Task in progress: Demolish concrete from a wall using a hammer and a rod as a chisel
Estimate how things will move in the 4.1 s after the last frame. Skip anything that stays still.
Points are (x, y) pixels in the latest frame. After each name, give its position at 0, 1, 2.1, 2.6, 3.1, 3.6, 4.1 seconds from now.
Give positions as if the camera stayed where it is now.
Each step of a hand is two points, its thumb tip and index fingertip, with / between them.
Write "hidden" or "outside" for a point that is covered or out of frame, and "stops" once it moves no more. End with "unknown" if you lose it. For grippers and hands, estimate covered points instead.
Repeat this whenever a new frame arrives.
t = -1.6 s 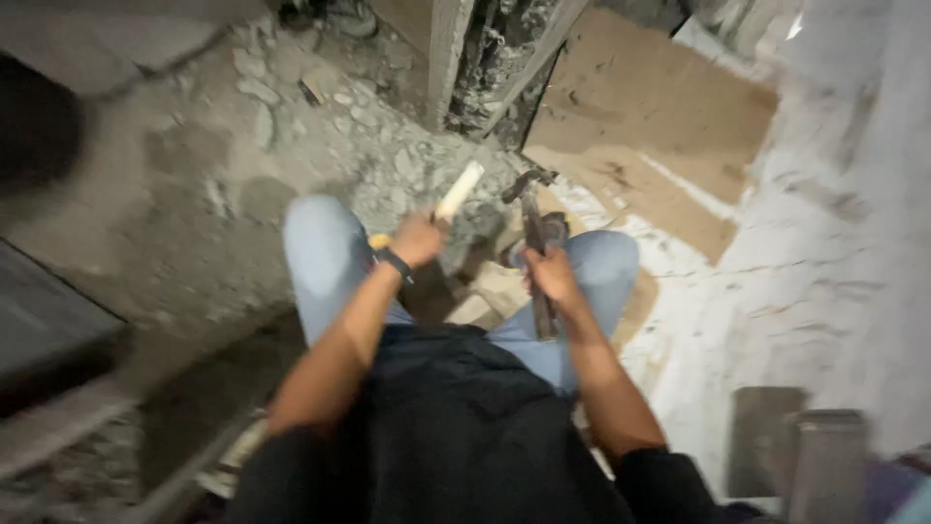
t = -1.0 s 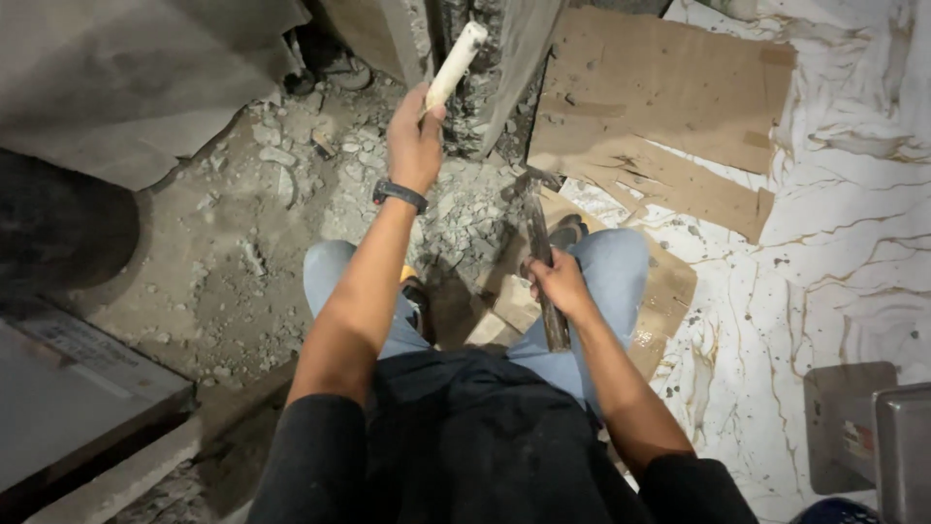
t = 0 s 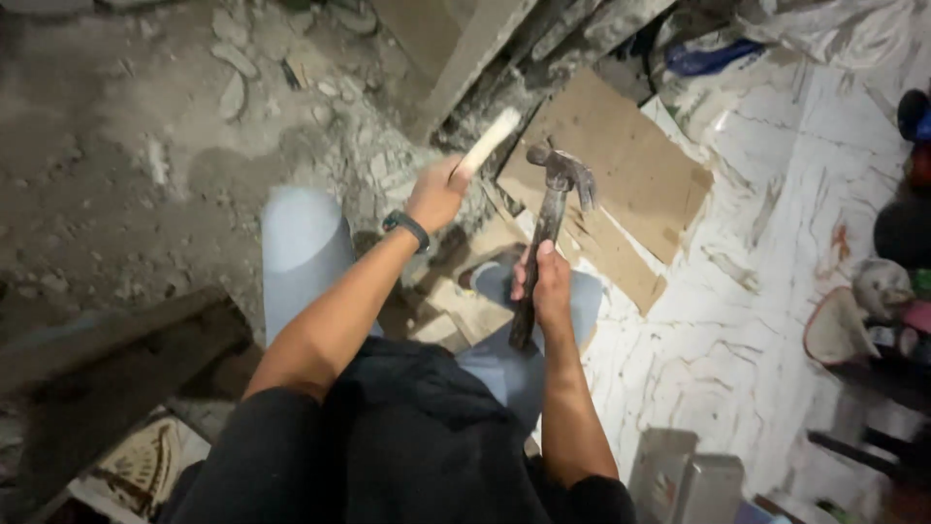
claw hammer with dark handle: (547, 233) (555, 224) (673, 121) (688, 127) (638, 119) (547, 302) (549, 294)
white rod chisel: (482, 148) (475, 154) (521, 77) (518, 99) (515, 119) (513, 136) (506, 84)
left hand: (465, 168)/(465, 181) (460, 173)/(459, 184) (518, 76)/(511, 84) (519, 78)/(519, 85) (518, 93)/(522, 87) (487, 154)/(488, 170) (504, 99)/(499, 94)
right hand: (553, 240)/(526, 264) (550, 223)/(541, 253) (640, 141)/(648, 126) (650, 130)/(659, 132) (635, 126)/(637, 150) (536, 306)/(540, 332) (539, 302)/(541, 320)

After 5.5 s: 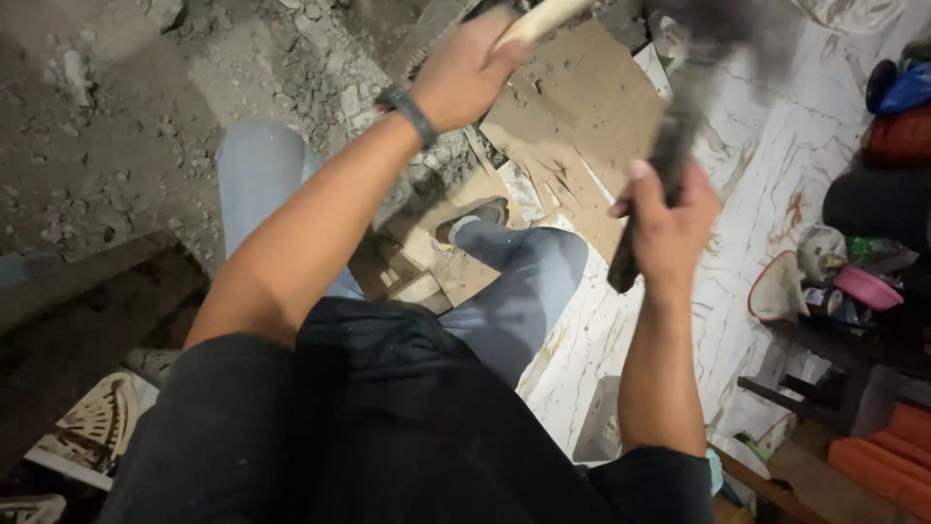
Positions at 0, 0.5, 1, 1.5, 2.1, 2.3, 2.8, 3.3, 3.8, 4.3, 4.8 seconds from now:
claw hammer with dark handle: (676, 131) (857, 166) (757, 117) (828, 140) (718, 69) (818, 55) (534, 224) (450, 239) (475, 243) (500, 237) (629, 207)
white rod chisel: (532, 25) (545, 8) outside outside outside outside outside (405, 188) (493, 162) (578, 84) (601, 92)
right hand: (638, 168)/(643, 172) (877, 154)/(831, 147) (746, 124)/(706, 145) (820, 160)/(755, 162) (704, 69)/(714, 105) (777, 45)/(775, 42) (520, 229)/(517, 220) (436, 232)/(434, 238) (477, 228)/(470, 229) (490, 231)/(488, 234) (632, 207)/(590, 214)

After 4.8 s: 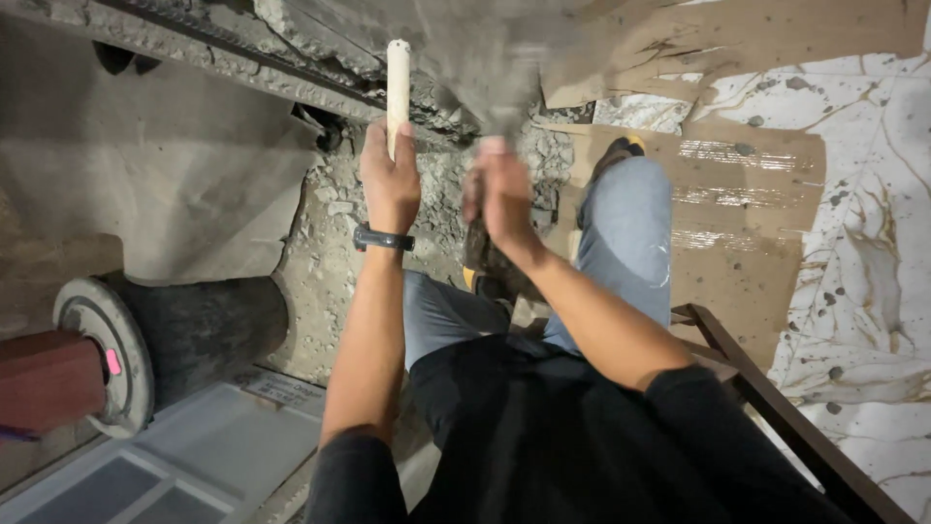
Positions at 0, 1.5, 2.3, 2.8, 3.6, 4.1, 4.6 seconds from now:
claw hammer with dark handle: (498, 138) (437, 167) (518, 138) (528, 135) (504, 146) (435, 170) (499, 157)
white rod chisel: (397, 105) (394, 122) (385, 115) (385, 111) (392, 128) (366, 153) (375, 138)
left hand: (404, 128)/(402, 129) (396, 141)/(396, 137) (394, 138)/(385, 128) (391, 138)/(383, 130) (405, 147)/(391, 142) (376, 179)/(378, 190) (383, 157)/(378, 150)
right hand: (491, 141)/(472, 181) (444, 177)/(443, 213) (516, 140)/(488, 168) (517, 139)/(487, 165) (500, 154)/(487, 183) (433, 191)/(439, 220) (481, 168)/(482, 195)

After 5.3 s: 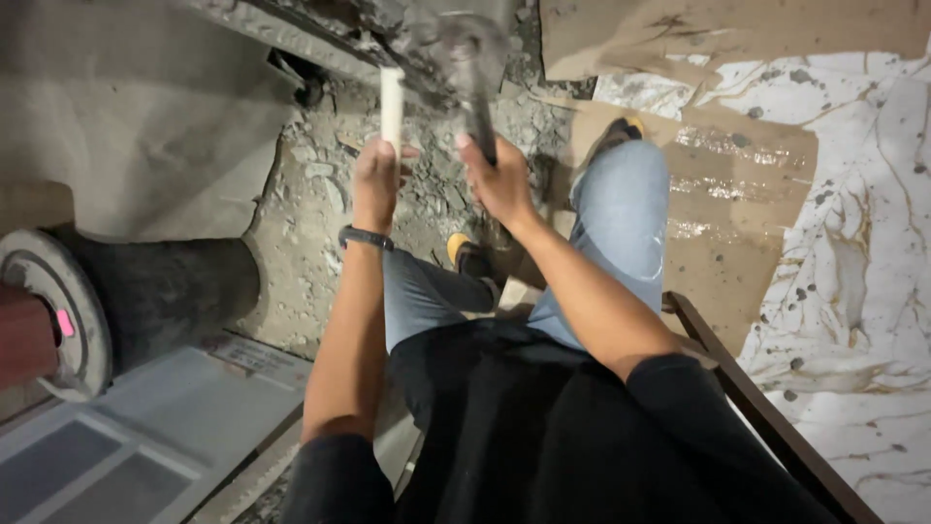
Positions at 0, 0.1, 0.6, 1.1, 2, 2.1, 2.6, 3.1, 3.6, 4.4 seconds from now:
claw hammer with dark handle: (477, 124) (490, 118) (497, 127) (479, 151) (442, 158) (455, 139) (471, 142) (474, 145) (463, 162) (470, 149)
white rod chisel: (391, 122) (374, 106) (388, 95) (383, 91) (370, 83) (358, 74) (386, 92) (392, 86) (393, 86) (393, 96)
left hand: (386, 138)/(402, 150) (369, 124)/(395, 126) (382, 121)/(380, 107) (369, 113)/(378, 110) (353, 106)/(359, 111) (343, 104)/(362, 115) (380, 118)/(381, 123) (375, 110)/(377, 117) (375, 111)/(376, 122) (389, 119)/(378, 128)
right hand: (462, 139)/(465, 165) (477, 138)/(474, 166) (468, 149)/(482, 170) (459, 172)/(463, 161) (440, 173)/(442, 166) (447, 159)/(454, 174) (453, 157)/(461, 180) (441, 156)/(455, 193) (432, 163)/(436, 184) (485, 123)/(457, 171)

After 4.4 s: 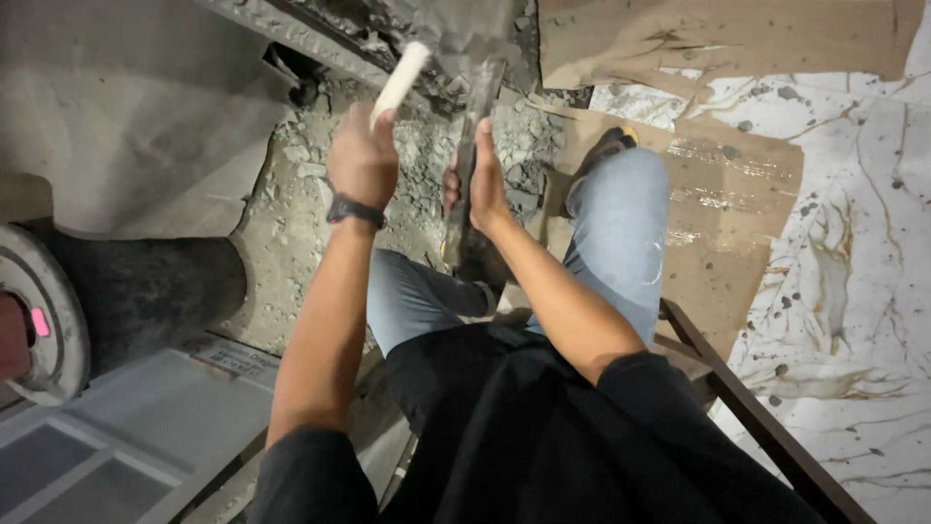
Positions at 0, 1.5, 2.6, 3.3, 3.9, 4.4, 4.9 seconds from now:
claw hammer with dark handle: (471, 146) (452, 157) (485, 152) (479, 107) (478, 124) (543, 78) (456, 114)
white rod chisel: (396, 87) (364, 160) (368, 62) (365, 35) (362, 33) (361, 38) (364, 26)
left hand: (391, 111)/(379, 119) (359, 181)/(368, 198) (378, 105)/(370, 92) (377, 83)/(369, 72) (373, 78)/(365, 69) (373, 90)/(366, 76) (373, 80)/(369, 74)
right hand: (487, 121)/(456, 167) (447, 126)/(440, 176) (466, 138)/(473, 165) (489, 78)/(473, 140) (486, 82)/(474, 148) (576, 79)/(510, 115) (480, 80)/(453, 138)

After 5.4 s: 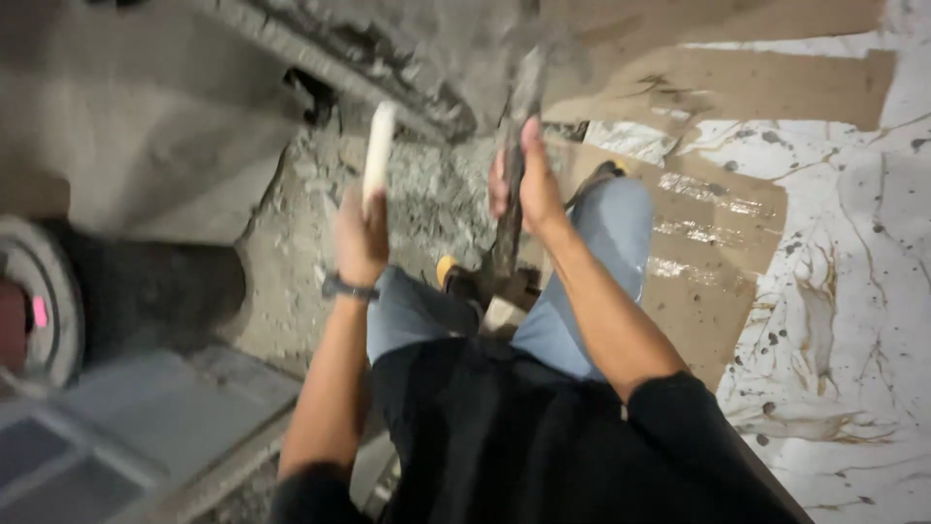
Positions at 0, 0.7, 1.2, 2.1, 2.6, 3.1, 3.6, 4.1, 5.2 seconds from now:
claw hammer with dark handle: (518, 146) (491, 146) (541, 165) (538, 191) (529, 204) (527, 186) (508, 185) (523, 220) (522, 250)
white rod chisel: (375, 157) (379, 96) (406, 214) (358, 296) (344, 291) (356, 275) (356, 264) (366, 271) (368, 278)
left hand: (379, 187)/(374, 181) (388, 132)/(382, 141) (407, 237)/(408, 245) (370, 311)/(356, 315) (358, 308)/(343, 314) (367, 291)/(350, 296) (368, 281)/(351, 287) (380, 294)/(362, 291) (381, 294)/(367, 293)
right hand: (545, 114)/(505, 172) (500, 113)/(480, 177) (522, 155)/(526, 181) (538, 172)/(541, 186) (526, 173)/(524, 187) (538, 161)/(532, 179) (510, 157)/(507, 168) (506, 217)/(509, 220) (509, 248)/(512, 253)

